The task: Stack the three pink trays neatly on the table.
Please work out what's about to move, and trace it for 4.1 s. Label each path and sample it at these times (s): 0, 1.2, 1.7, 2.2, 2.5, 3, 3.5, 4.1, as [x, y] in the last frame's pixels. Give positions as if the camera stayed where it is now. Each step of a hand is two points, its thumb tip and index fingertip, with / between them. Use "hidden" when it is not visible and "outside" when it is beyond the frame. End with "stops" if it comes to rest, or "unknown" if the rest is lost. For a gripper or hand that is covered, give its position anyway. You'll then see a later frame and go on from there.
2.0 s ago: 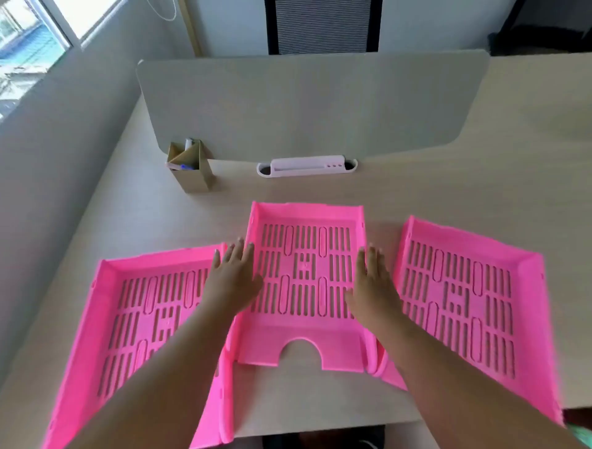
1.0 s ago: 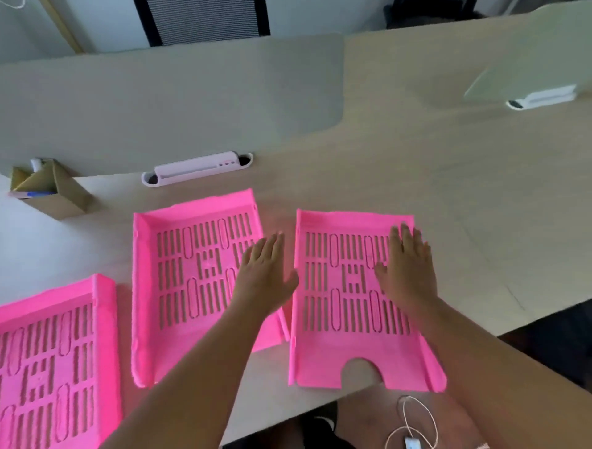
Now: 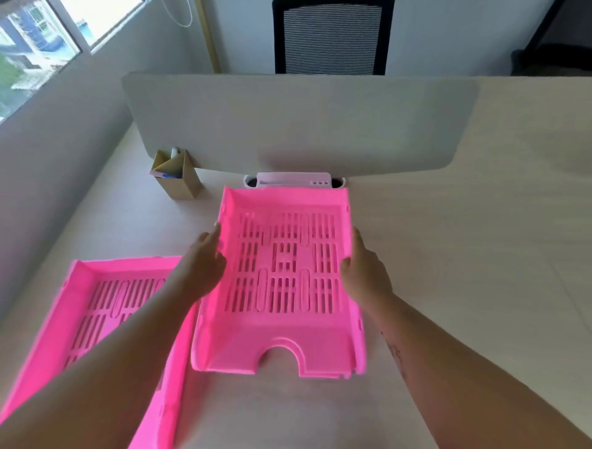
pink plastic letter tray: [285, 264] [293, 262] [293, 262] [293, 262] [293, 262] [293, 262] [285, 331] [285, 331]
pink plastic letter tray: [116, 329] [116, 329] [127, 337] [136, 258] [255, 240] [285, 242] stops
pink plastic letter tray: [319, 373] [319, 373] [319, 373] [319, 373] [319, 373] [319, 373] [305, 360] [311, 354]
left hand: [215, 253]/[218, 221] [67, 332]/[55, 313] [13, 399]/[27, 379] outside/[13, 295] [147, 268]/[153, 272] [198, 268]/[202, 268] [212, 287]/[209, 278] [209, 312]/[228, 308]
right hand: [349, 257]/[356, 225] [167, 284]/[174, 251] [176, 362]/[190, 313] [192, 264]/[209, 227] [326, 258]/[322, 228] [354, 250]/[353, 222] [340, 258]/[340, 247] [336, 316]/[328, 313]

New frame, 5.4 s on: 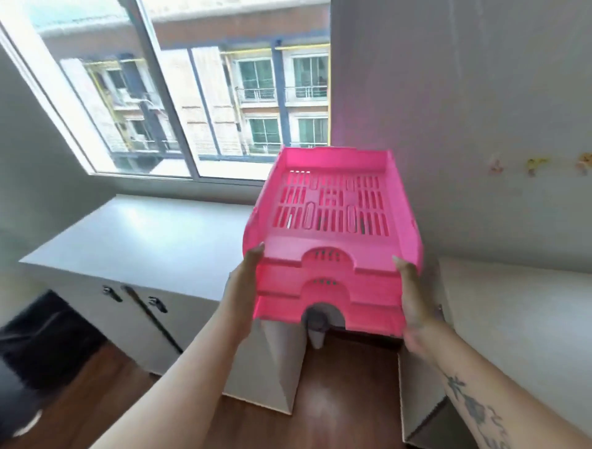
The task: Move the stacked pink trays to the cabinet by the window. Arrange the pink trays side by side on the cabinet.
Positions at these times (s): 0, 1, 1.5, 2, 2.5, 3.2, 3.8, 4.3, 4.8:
pink plastic letter tray: [328, 280] [185, 257] [186, 222] [186, 222] [186, 222] [186, 222] [181, 219] [172, 212] [194, 209]
pink plastic letter tray: [330, 204] [180, 203] [175, 200] [102, 199] [108, 222] [102, 223] stops
pink plastic letter tray: [342, 313] [228, 290] [224, 289] [224, 289] [224, 289] [224, 289] [234, 298] [195, 289] [169, 245]
left hand: [268, 246]/[279, 252] [110, 228]/[130, 235] [93, 214]/[107, 207] [8, 214]/[16, 205] [30, 230]/[39, 224] [83, 185]/[86, 182] [127, 215]/[130, 219] [125, 201]/[121, 203] [144, 195]/[132, 193]
right hand: [396, 254]/[380, 255] [189, 218]/[197, 226] [194, 200]/[186, 188] [105, 206]/[117, 186] [96, 231]/[108, 214] [132, 179]/[144, 172] [201, 213]/[210, 194] [179, 214]/[193, 197] [206, 214]/[210, 201]

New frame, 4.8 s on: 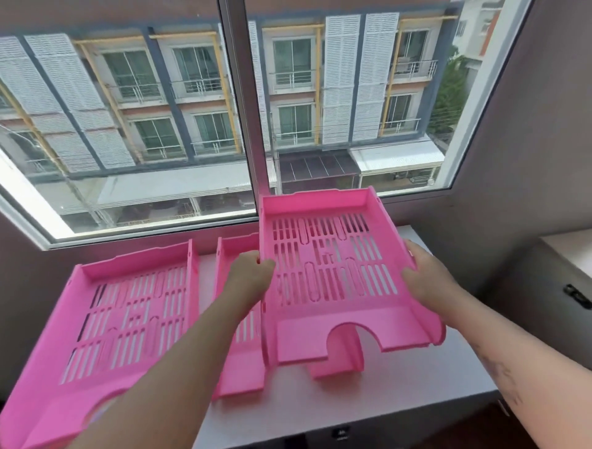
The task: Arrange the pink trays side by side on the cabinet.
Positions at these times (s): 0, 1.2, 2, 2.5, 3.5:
pink plastic letter tray: [329, 262] [386, 271] stops
pink plastic letter tray: [131, 319] [131, 319] [131, 319] [131, 319] [156, 309]
pink plastic letter tray: [254, 338] [254, 338] [254, 338] [254, 338] [277, 288]
left hand: [266, 263]/[260, 269] [378, 323]/[346, 287] [330, 294]/[304, 279] [224, 348]/[183, 319] [210, 347]/[193, 317]
right hand: [408, 269]/[389, 247] [417, 314]/[404, 286] [380, 287]/[383, 262] [283, 333]/[283, 299] [339, 320]/[344, 284]

